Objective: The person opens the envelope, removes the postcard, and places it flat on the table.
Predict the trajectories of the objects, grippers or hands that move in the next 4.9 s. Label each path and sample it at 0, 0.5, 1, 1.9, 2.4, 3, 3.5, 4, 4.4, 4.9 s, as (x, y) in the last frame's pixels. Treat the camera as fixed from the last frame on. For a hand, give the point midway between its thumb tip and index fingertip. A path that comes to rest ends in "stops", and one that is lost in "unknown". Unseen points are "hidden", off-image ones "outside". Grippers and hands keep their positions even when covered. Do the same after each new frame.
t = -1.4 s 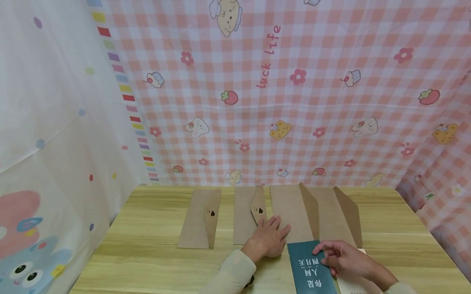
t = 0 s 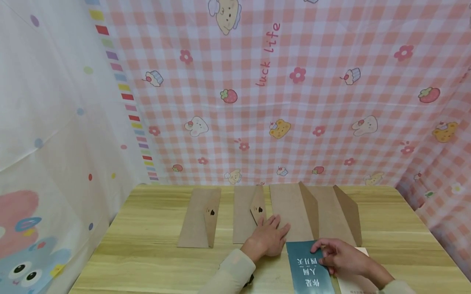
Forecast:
teal postcard with white Chinese characters: (310, 270) (310, 270) (310, 270) (313, 271) (308, 280) stops

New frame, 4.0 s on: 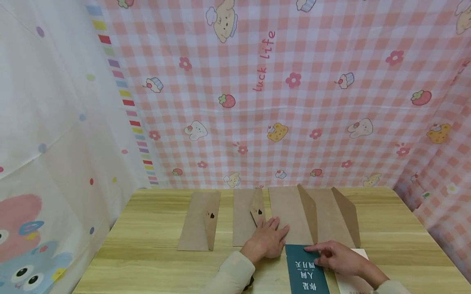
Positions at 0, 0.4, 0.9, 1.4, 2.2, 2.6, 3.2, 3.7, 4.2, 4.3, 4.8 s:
right hand: (304, 251) (304, 251) (304, 250) (298, 239) (278, 224) (267, 222) (256, 219) (255, 221) stops

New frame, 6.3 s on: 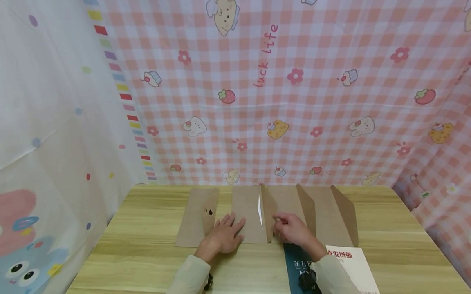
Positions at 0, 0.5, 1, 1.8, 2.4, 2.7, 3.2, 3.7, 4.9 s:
right hand: (270, 215) (269, 215) (266, 213) (263, 209) stops

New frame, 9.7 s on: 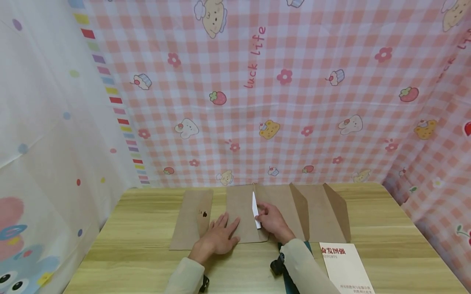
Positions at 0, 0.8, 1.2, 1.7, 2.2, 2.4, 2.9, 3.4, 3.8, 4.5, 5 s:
right hand: (253, 207) (254, 207) (255, 207) (255, 207) (256, 208) (256, 207) (259, 208) (259, 208) (262, 207) (265, 206) (267, 205)

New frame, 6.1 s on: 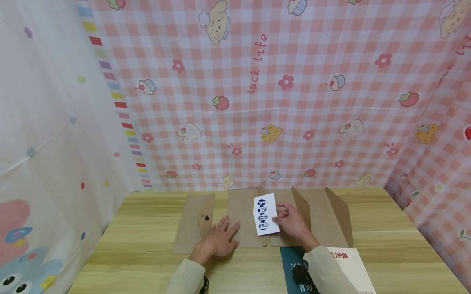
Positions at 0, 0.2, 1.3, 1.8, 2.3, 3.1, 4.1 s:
white postcard with a navy design: (266, 214) (266, 214) (269, 215) (270, 216) (271, 217) (275, 215) (271, 224)
right hand: (272, 208) (272, 208) (274, 209) (275, 211) (276, 212) (280, 210) (276, 220)

